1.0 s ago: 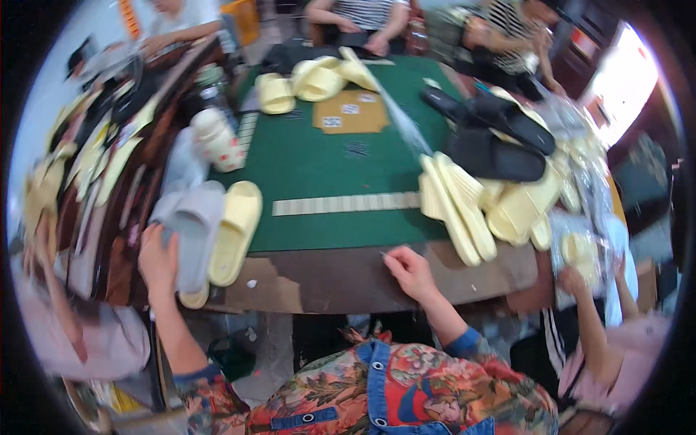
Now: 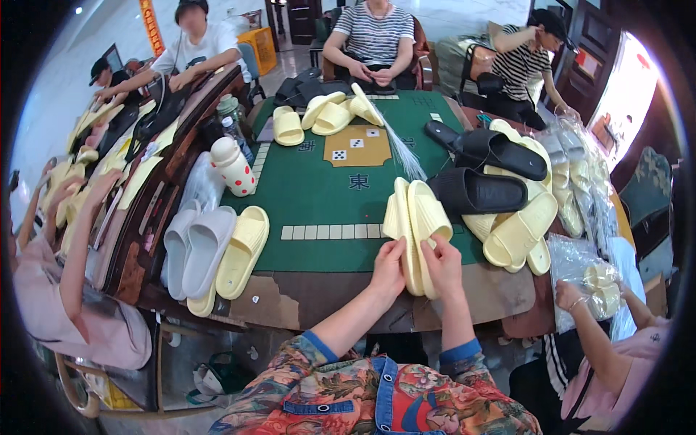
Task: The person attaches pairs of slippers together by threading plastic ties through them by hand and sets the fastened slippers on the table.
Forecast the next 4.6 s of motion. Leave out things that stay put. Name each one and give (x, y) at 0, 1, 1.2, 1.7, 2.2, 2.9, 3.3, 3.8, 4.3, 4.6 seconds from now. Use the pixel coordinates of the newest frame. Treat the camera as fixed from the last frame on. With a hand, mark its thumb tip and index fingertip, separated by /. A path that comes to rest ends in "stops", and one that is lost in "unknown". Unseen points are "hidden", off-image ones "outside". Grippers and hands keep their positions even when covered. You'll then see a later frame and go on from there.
pale yellow slipper: (402, 235) (311, 268) (311, 264) (322, 274) (334, 277) stops
pale yellow slipper: (428, 235) (367, 268) (371, 269) (372, 270) stops
thin clear plastic tie: hidden hidden hidden (374, 276) (343, 276) (415, 253) (334, 258) (324, 240) stops
left hand: (402, 239)/(406, 241) (352, 293)/(337, 281) (358, 294)/(338, 263) (361, 303)/(349, 280) (319, 271)/(316, 272) (322, 227)/(319, 234) (319, 229)/(320, 235) (322, 238)/(318, 240) (326, 236)/(325, 241) (326, 235)/(325, 239)
right hand: (426, 244)/(431, 239) (378, 269)/(378, 273) (584, 349)/(575, 358) (380, 271)/(371, 269) (371, 283)/(371, 285) (424, 269)/(421, 257) (340, 276)/(339, 276) (326, 265)/(326, 258) (327, 261)/(326, 253) (321, 262)/(321, 253)

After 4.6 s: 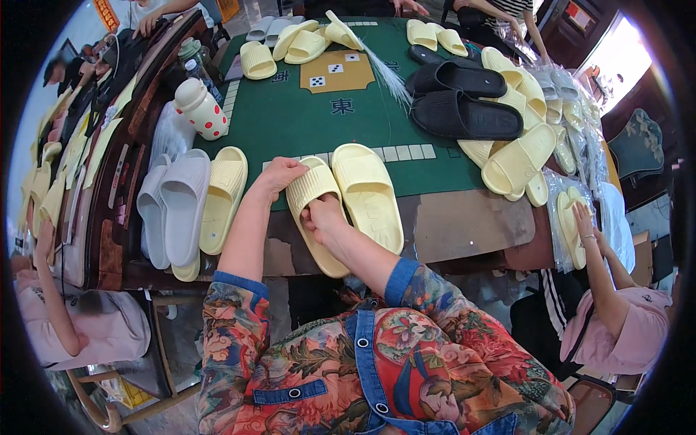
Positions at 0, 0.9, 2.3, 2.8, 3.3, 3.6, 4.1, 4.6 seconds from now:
pale yellow slipper: (318, 214) (331, 235) stops
pale yellow slipper: (369, 199) (369, 199) (371, 212) (371, 211) (377, 231) stops
thin clear plastic tie: (308, 171) (346, 153) (355, 165) (342, 157) (344, 157) (328, 165) (345, 161) (336, 162)
left hand: (309, 169)/(308, 174) (339, 146)/(338, 149) (359, 169)/(349, 173) (339, 143)/(338, 155) (334, 146)/(336, 157) (318, 155)/(325, 165) (332, 162)/(333, 163) (330, 166)/(331, 165)
right hand: (306, 199)/(305, 190) (454, 209)/(416, 188) (355, 196)/(354, 193) (357, 195)/(358, 191) (375, 190)/(376, 173) (332, 169)/(329, 171) (358, 154)/(356, 156) (341, 156)/(340, 166)

